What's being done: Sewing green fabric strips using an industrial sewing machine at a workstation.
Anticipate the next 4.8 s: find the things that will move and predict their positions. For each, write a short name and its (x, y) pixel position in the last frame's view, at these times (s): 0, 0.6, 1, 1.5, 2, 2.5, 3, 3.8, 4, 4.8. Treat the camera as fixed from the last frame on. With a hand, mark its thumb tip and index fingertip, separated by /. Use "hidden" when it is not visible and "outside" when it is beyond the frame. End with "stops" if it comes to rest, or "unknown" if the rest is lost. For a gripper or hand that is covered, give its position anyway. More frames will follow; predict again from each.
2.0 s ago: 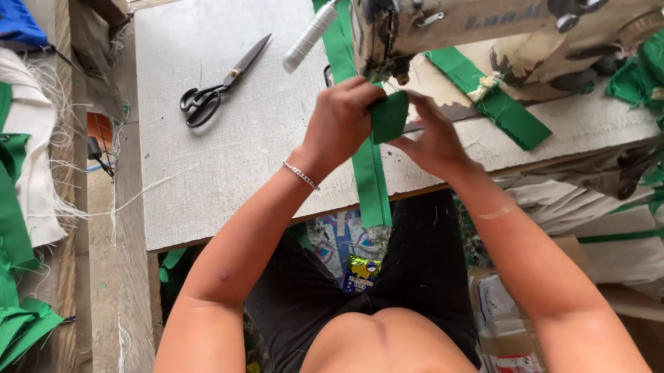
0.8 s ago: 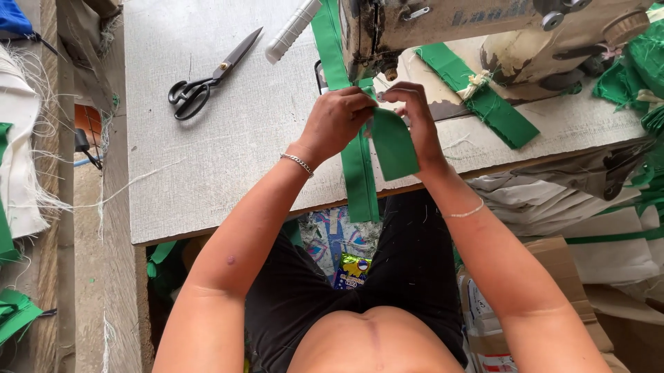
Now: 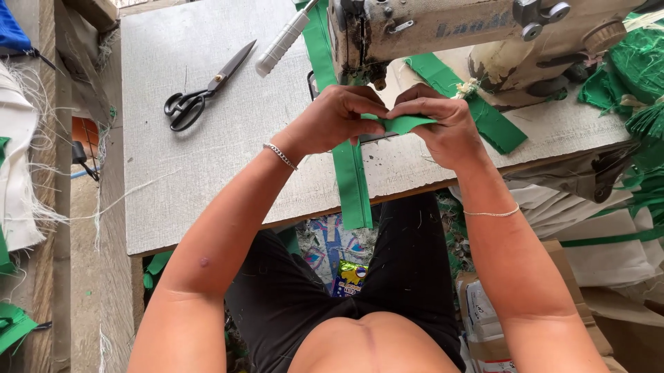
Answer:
green fabric strip: (403, 123) (406, 117) (402, 107) (369, 146) (369, 145) (365, 145) (363, 136) (372, 135) (374, 134) (371, 148)
left hand: (385, 129)/(393, 119) (390, 113)/(399, 111) (392, 106)/(398, 105) (356, 186)/(357, 160) (357, 158)/(359, 133) (357, 166)/(358, 146) (367, 164)/(365, 165) (356, 124)/(360, 122) (355, 117)/(358, 119) (351, 163)/(359, 138)
right hand: (393, 125)/(390, 115) (394, 113)/(401, 106) (405, 101)/(403, 104) (380, 210)/(374, 209) (377, 210)/(371, 210) (371, 207)/(368, 204) (376, 195)/(372, 192) (378, 178)/(372, 175) (381, 174)/(375, 172) (374, 209)/(373, 206)

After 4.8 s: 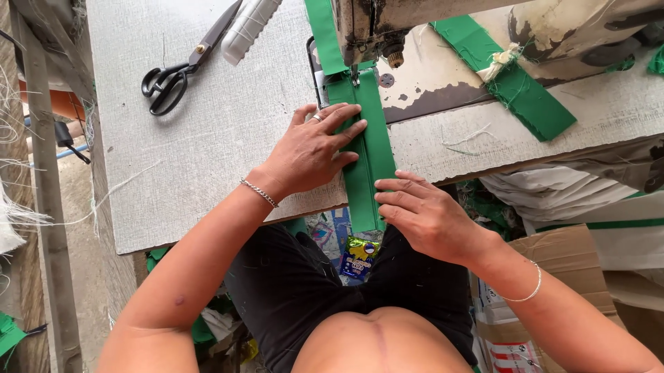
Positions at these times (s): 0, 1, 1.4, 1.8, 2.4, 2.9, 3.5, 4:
green fabric strip: (379, 140) (379, 137) (377, 139) (375, 129) (371, 122) (370, 115) (366, 111) (367, 102)
green fabric strip with zipper: (356, 153) (355, 150) (352, 151) (353, 137) (344, 131) (342, 122) (337, 117) (336, 97)
left hand: (356, 155)/(365, 125) (369, 158)/(360, 106) (361, 163)/(358, 115) (360, 157)/(358, 116) (359, 165)/(362, 125) (355, 165)/(362, 128) (357, 170)/(364, 136) (354, 152)/(360, 121)
right hand: (381, 216)/(380, 211) (379, 214)/(380, 210) (381, 216)/(380, 213) (378, 200)/(376, 196) (377, 195)/(372, 188) (377, 175)/(373, 172) (370, 178)/(368, 175) (367, 146)/(366, 144)

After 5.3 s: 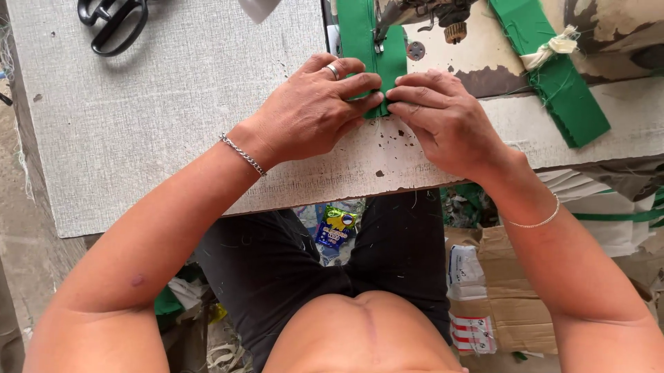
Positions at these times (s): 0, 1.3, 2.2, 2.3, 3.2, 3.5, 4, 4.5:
green fabric strip: (393, 57) (395, 49) (395, 50) (395, 49) (392, 51) (392, 41) outside outside
green fabric strip with zipper: (360, 44) (358, 23) (358, 28) (358, 27) (354, 10) outside outside outside
left hand: (366, 115)/(381, 98) (388, 83)/(366, 100) (370, 102)/(374, 99) (371, 106)/(374, 106) (376, 107)/(378, 75) (370, 84)/(379, 55) (370, 83)/(373, 28) (372, 79)/(362, 7)
right hand: (396, 114)/(388, 107) (394, 109)/(396, 95) (392, 105)/(389, 109) (393, 110)/(388, 111) (403, 90)/(384, 82) (410, 83)/(392, 62) (438, 95)/(430, 77) (431, 97)/(422, 78)

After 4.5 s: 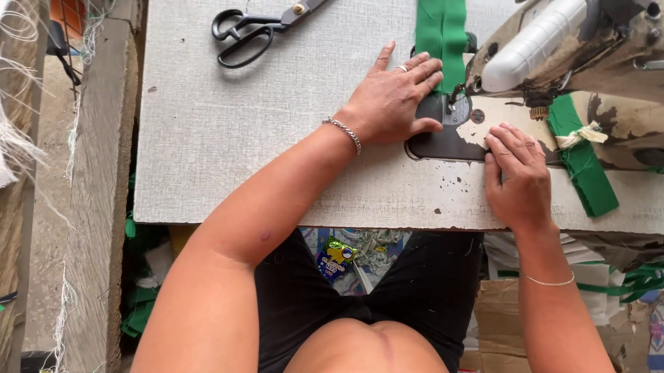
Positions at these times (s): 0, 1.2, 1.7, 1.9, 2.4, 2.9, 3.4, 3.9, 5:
green fabric strip: (453, 36) (445, 4) stops
green fabric strip with zipper: (430, 31) (423, 5) stops
green fabric strip with zipper: hidden hidden hidden hidden hidden hidden (149, 200) (183, 241) (377, 184)
left hand: (443, 129)/(441, 73) (429, 108)/(442, 44) (281, 302)/(239, 268) (282, 315)/(240, 274) (300, 301)/(265, 264) (232, 281)/(221, 260) (144, 199)/(157, 206) (175, 245)/(166, 252) (381, 146)/(387, 120)
right hand: (490, 152)/(485, 137) (468, 110)/(470, 96) unknown

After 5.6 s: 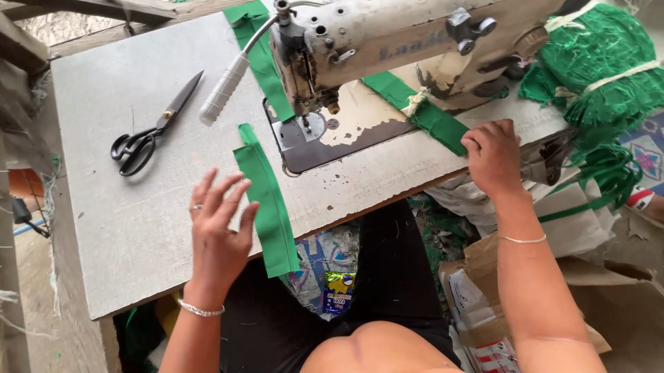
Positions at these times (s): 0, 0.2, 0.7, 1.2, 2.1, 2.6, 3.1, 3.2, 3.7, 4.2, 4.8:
green fabric strip: hidden hidden (444, 129) (466, 147) (472, 277) (379, 256) (359, 285) (360, 294) (329, 298) (320, 283) (313, 297)
left hand: (259, 204)/(251, 181) (335, 224)/(338, 200) (440, 130)/(443, 114) (446, 126)/(446, 107) (458, 289)/(476, 252) (372, 320)/(349, 260) (361, 290)/(345, 267) (357, 302)/(349, 294) (330, 294)/(323, 302) (319, 283)/(312, 277) (306, 289)/(303, 290)
right hand: (464, 139)/(467, 143) (459, 146)/(466, 144) (448, 144)/(456, 144) (473, 170)/(483, 175) (476, 265)/(470, 263) (405, 210)/(410, 222) (364, 268)/(370, 272) (357, 264)/(368, 279) (334, 304)/(330, 293) (327, 280)/(331, 278) (316, 283)/(318, 283)

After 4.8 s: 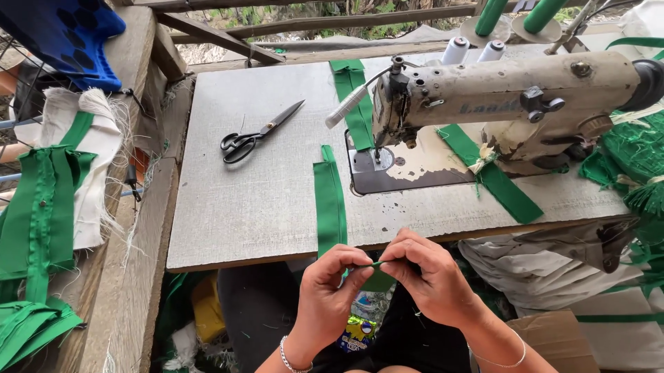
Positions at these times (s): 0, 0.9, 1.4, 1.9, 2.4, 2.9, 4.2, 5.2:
green fabric strip with zipper: (330, 207) (330, 207) (330, 207) (330, 207) (330, 207) (330, 207) (330, 207) (371, 223)
green fabric strip: (378, 276) (378, 268) (380, 272) (378, 263) (381, 260) (393, 276) (394, 299) (396, 220)
left hand: (372, 269)/(370, 268) (375, 263)/(374, 255) (373, 261)/(375, 259) (368, 254)/(369, 253) (372, 253)/(375, 252) (389, 261)/(382, 255) (347, 219)/(350, 216) (374, 214)/(372, 182)
right hand: (383, 264)/(385, 264) (379, 260)/(379, 260) (388, 260)/(387, 263) (385, 255)/(383, 250) (389, 255)/(387, 253) (392, 262)/(392, 258) (398, 265)/(395, 268) (380, 183)/(380, 178)

